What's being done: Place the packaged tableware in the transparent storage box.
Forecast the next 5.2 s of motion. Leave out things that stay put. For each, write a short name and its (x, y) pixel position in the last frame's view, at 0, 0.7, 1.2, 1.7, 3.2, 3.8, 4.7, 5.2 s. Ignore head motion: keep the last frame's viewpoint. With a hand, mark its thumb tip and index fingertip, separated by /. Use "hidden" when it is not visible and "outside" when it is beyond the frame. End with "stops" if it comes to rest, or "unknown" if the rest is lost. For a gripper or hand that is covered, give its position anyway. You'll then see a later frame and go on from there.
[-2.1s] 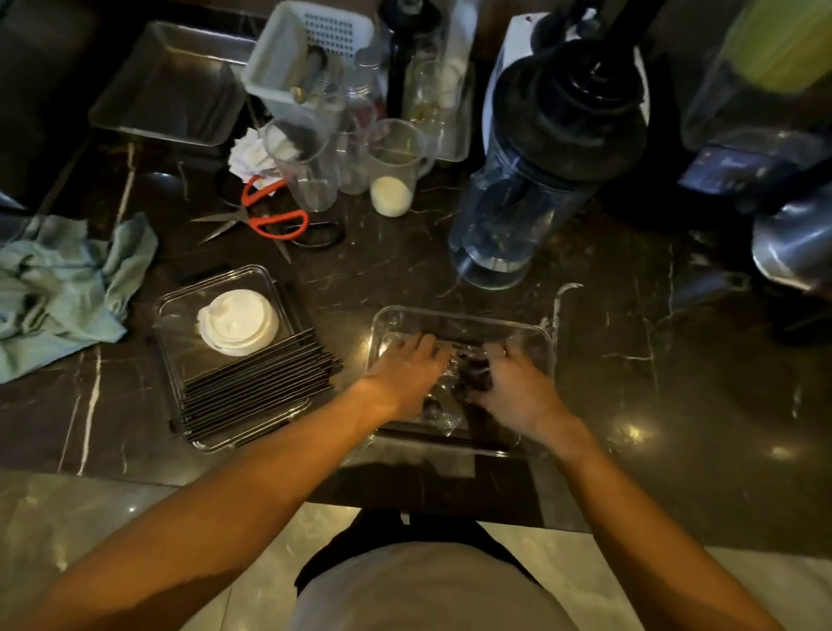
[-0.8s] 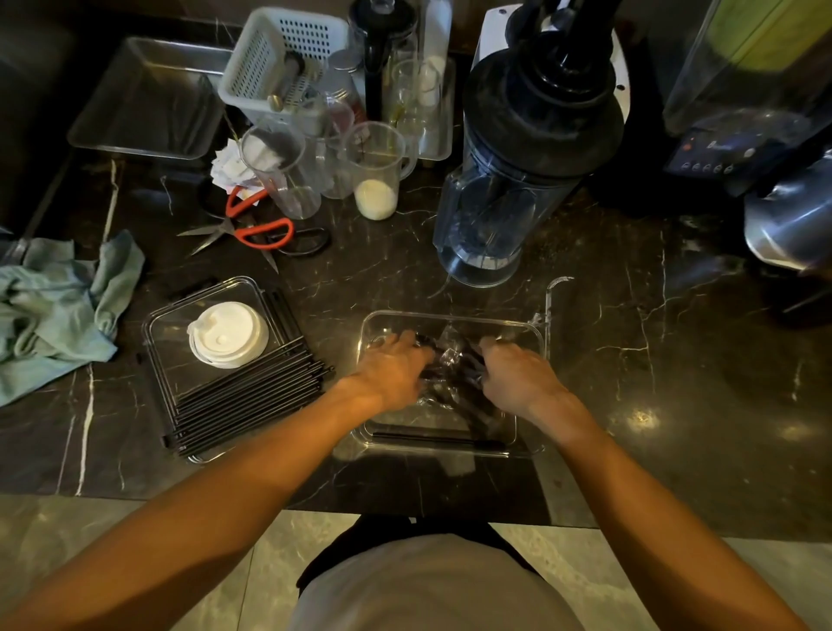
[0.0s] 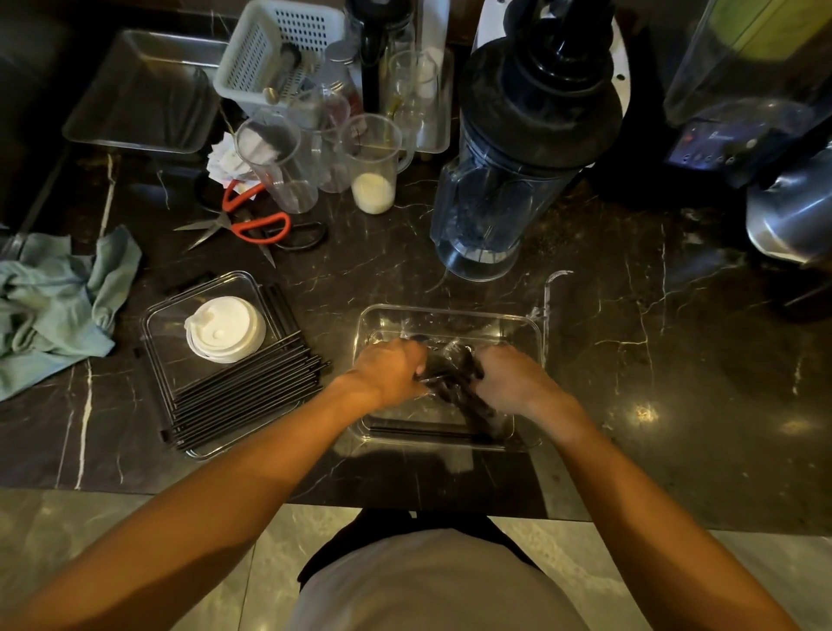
plastic-wrapped black cutlery bundle: (451, 372) (457, 363) (450, 346) (402, 336) (428, 367) (441, 381) (443, 340) (413, 323)
left hand: (426, 381)/(422, 369) (453, 357)/(458, 352) (444, 344)/(451, 351) (399, 321)/(412, 325) (427, 363)/(418, 349) (412, 414)/(418, 349) (454, 337)/(455, 352) (431, 328)/(432, 322)
right hand: (475, 383)/(469, 382) (465, 362)/(463, 366) (436, 383)/(446, 388) (463, 401)/(463, 400) (475, 369)/(477, 349) (495, 371)/(502, 380) (454, 384)/(455, 402) (433, 398)/(439, 415)

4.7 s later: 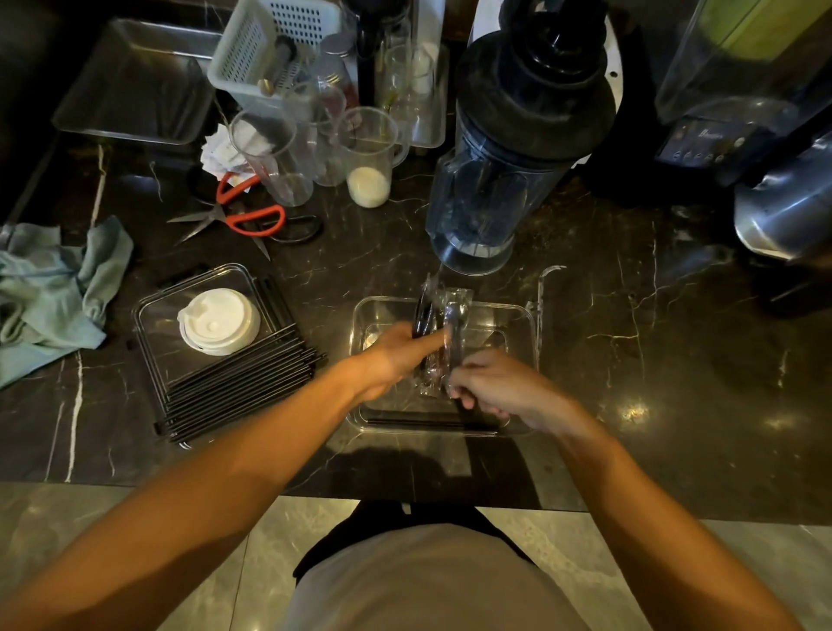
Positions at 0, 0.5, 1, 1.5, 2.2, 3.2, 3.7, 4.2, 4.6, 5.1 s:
plastic-wrapped black cutlery bundle: (439, 332) (410, 315) (371, 293) (206, 288) (128, 430) (449, 324) (466, 339) (466, 335) (467, 331) (481, 350)
single black straw: (429, 420) (429, 420) (429, 427) (412, 326) hidden hidden hidden hidden hidden hidden
left hand: (450, 329)/(451, 344) (427, 319)/(428, 314) (391, 308)/(395, 302) (232, 275)/(241, 278) (149, 407)/(162, 403) (469, 377)/(463, 359) (491, 329)/(508, 339) (480, 321)/(501, 325) (477, 352)/(482, 351) (454, 362)/(478, 319)
right hand: (449, 375)/(450, 393) (428, 390)/(434, 406) (434, 418)/(437, 425) (381, 317)/(384, 322) (232, 373)/(235, 365) (477, 281)/(456, 268) (542, 284)/(506, 280) (453, 394)/(502, 286) (447, 394)/(495, 299) (462, 402)/(457, 404)

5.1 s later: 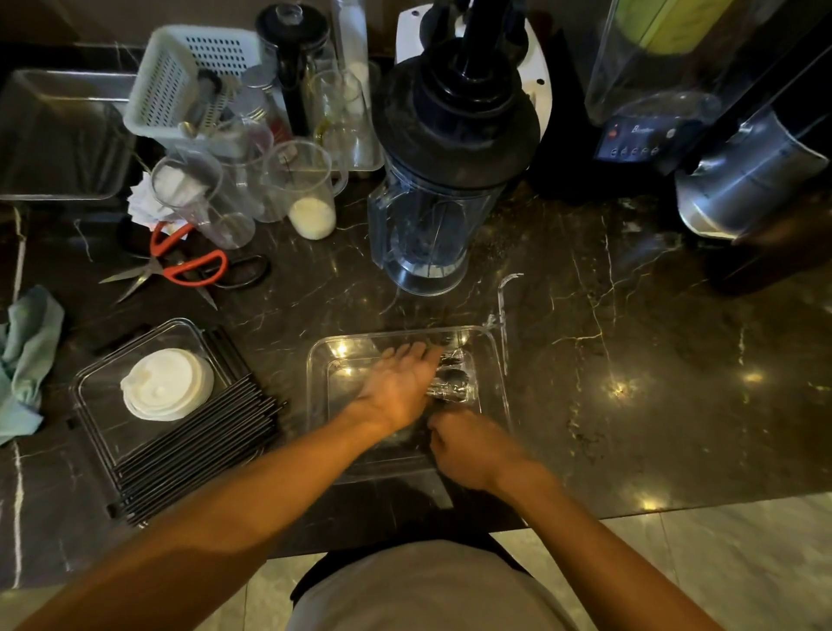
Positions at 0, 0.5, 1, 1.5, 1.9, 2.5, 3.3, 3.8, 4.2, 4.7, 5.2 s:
plastic-wrapped black cutlery bundle: (446, 375) (425, 374) stops
bundle of black straws: (195, 448) (195, 448) (195, 448) (195, 448) (207, 443) (220, 448) (227, 410) (402, 416) (422, 431) (420, 431) (409, 438)
left hand: (422, 389)/(440, 342) (397, 400)/(385, 365) (404, 406)/(397, 366) (262, 408)/(243, 368) (198, 495)/(137, 428) (203, 493)/(179, 448) (216, 442)/(207, 421) (385, 430)/(388, 413) (408, 456)/(416, 431) (401, 453)/(406, 417) (393, 427)/(401, 398)
right hand: (432, 434)/(428, 436) (434, 421)/(436, 419) (435, 418)/(437, 418) (271, 400)/(268, 344) (252, 465)/(208, 380) (254, 428)/(220, 414) (266, 400)/(250, 383) (418, 430)/(405, 399) (444, 445)/(435, 428) (447, 439)/(440, 416) (457, 401)/(437, 395)

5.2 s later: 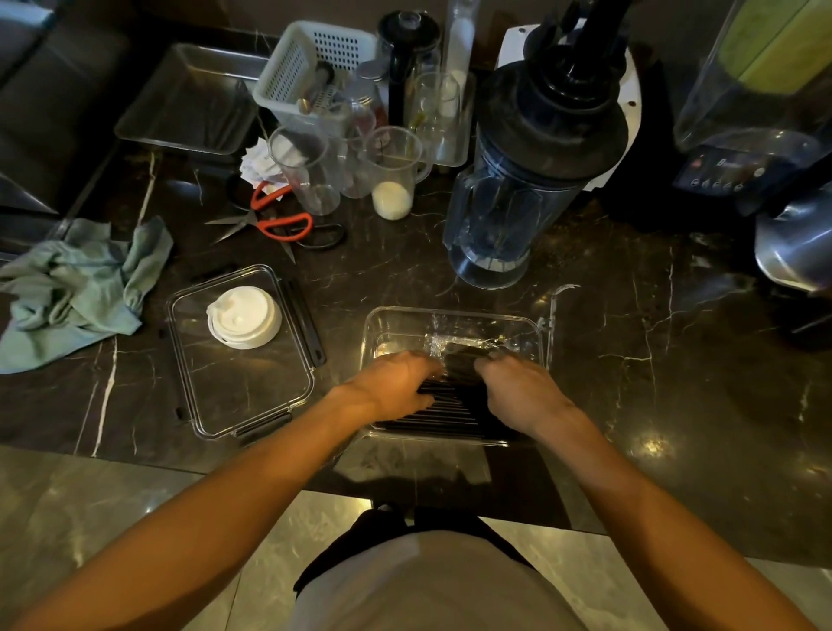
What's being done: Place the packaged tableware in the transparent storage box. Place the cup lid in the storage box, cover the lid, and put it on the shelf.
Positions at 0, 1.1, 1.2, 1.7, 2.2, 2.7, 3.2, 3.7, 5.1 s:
stack of white cup lids: (244, 316) (245, 315) (249, 318) (246, 329) (241, 346) (170, 366) (218, 345) (345, 300) (420, 323)
single white cup lid: hidden hidden hidden hidden (248, 313) (246, 335) (254, 298) (368, 285) hidden
left hand: (433, 395)/(444, 372) (233, 324)/(231, 325) (234, 324)/(233, 324) (231, 332)/(225, 326) (226, 344)/(229, 345) (156, 365)/(156, 362) (209, 342)/(209, 332) (334, 296)/(363, 288) (415, 317)/(416, 314)
right hand: (497, 384)/(479, 376) (271, 302)/(276, 294) (269, 303)/(278, 294) (263, 316)/(270, 319) (255, 328)/(266, 327) (253, 365)/(246, 304) (227, 330)/(279, 283) (336, 308)/(386, 260) (440, 311)/(440, 320)

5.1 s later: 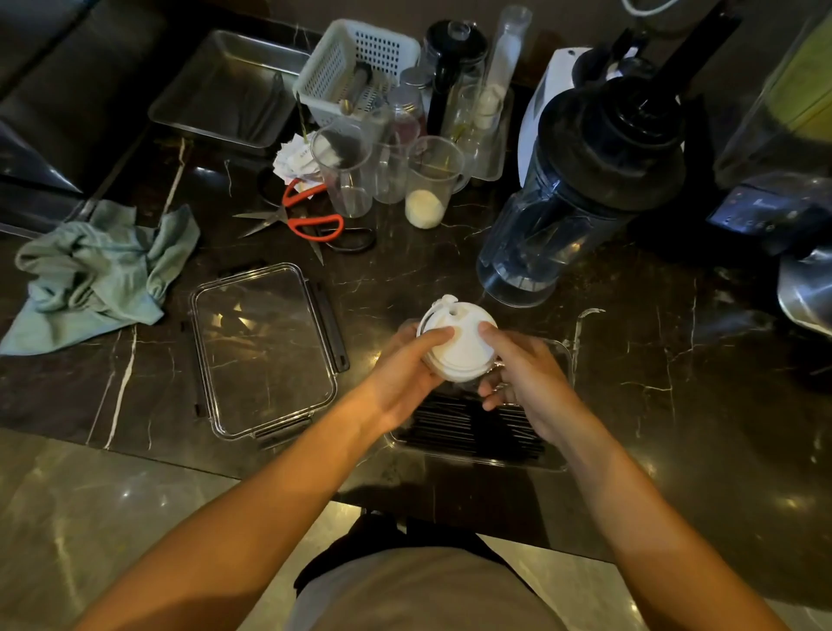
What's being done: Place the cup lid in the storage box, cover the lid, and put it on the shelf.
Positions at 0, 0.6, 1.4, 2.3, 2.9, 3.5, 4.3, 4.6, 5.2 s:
stack of white cup lids: (458, 340) (449, 370) (432, 368) stops
clear box lid with black latches: (264, 351) (264, 351) (264, 351) (257, 349) (259, 343) (333, 267) (499, 382) (487, 394) (486, 391)
left hand: (454, 333)/(448, 329) (438, 363)/(436, 362) (436, 381)/(421, 373) (203, 380)/(169, 393) (187, 361)/(188, 381) (298, 188)/(318, 208) (416, 353)/(403, 345) (412, 379)/(402, 368) (402, 382)/(396, 365)
right hand: (480, 330)/(475, 337) (462, 352)/(462, 362) (459, 360)/(454, 358) (294, 329)/(298, 319) (296, 361)/(296, 325) (403, 333)/(394, 318) (611, 400)/(582, 412) (586, 415)/(577, 424) (582, 409)/(576, 416)

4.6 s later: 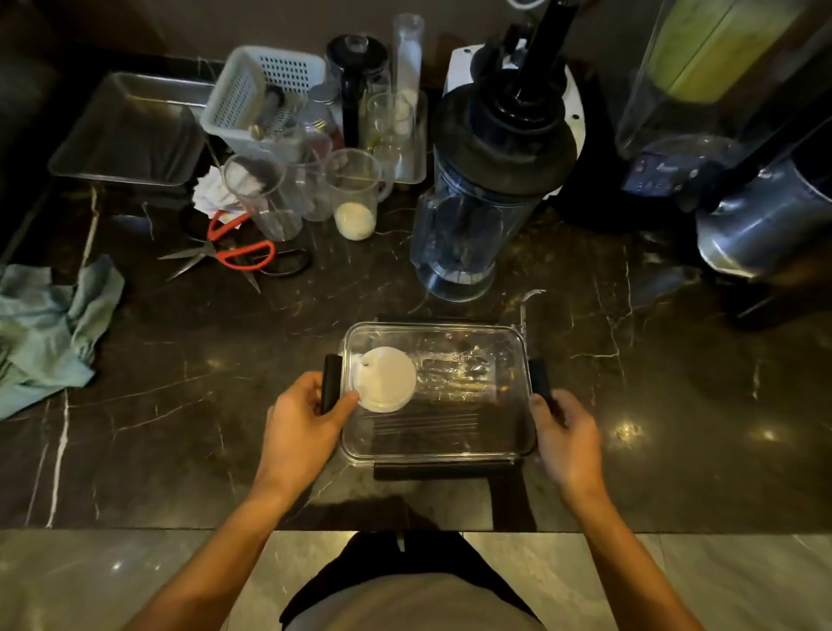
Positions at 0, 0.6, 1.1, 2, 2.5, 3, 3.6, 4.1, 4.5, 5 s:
plastic-wrapped black cutlery bundle: (455, 373) (455, 373) (455, 373) (455, 373) (455, 373) (455, 373) (547, 373) (762, 359) outside outside
bundle of black straws: (429, 425) (429, 425) (429, 425) (429, 425) (429, 425) (429, 425) (495, 418) (640, 387) (730, 332) outside
stack of white cup lids: (383, 379) (383, 379) (383, 379) (383, 379) (383, 379) (383, 379) (469, 360) (669, 346) (810, 281) outside
clear box lid with black latches: (437, 393) (437, 390) (432, 393) (434, 395) (434, 397) (432, 395) (524, 383) (757, 367) outside outside
transparent storage box: (437, 397) (437, 397) (433, 398) (434, 400) (433, 402) (431, 400) (519, 388) (731, 370) outside outside
left hand: (356, 392)/(345, 383) (349, 397)/(341, 381) (335, 406)/(332, 387) (437, 356)/(424, 321) (436, 340)/(424, 309) (372, 433)/(362, 415) (466, 403)/(462, 397) (661, 392)/(661, 386) outside/(800, 323) outside
right hand: (535, 395)/(528, 405) (532, 390)/(529, 397) (534, 397)/(531, 391) (478, 476)/(536, 385) (478, 472)/(527, 389) (512, 418)/(501, 408) (611, 428)/(596, 412) outside/(824, 388) outside outside

